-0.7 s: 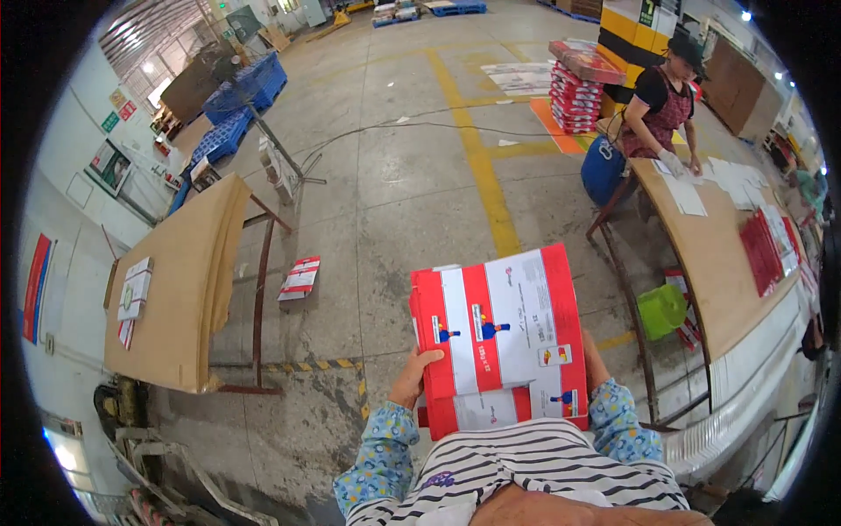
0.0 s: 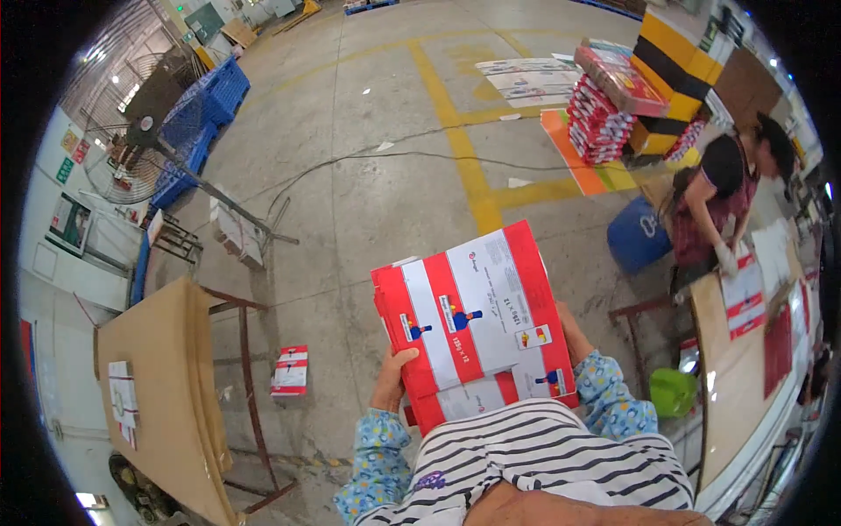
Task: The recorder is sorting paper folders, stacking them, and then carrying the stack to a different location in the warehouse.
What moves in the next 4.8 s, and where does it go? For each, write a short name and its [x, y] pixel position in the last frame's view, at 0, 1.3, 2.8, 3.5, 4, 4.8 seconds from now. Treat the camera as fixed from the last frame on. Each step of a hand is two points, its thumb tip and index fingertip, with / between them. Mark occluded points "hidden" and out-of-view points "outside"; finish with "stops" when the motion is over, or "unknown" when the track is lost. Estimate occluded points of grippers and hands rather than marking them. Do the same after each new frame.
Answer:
stack of red and white paper folders: [473, 329] [545, 192] [567, 141] [557, 102] [566, 89] [614, 85]
left hand: [415, 350]/[413, 331] [494, 193]/[484, 192] [532, 126]/[522, 132] [525, 75]/[522, 82] [539, 59]/[538, 66] [598, 56]/[599, 64]

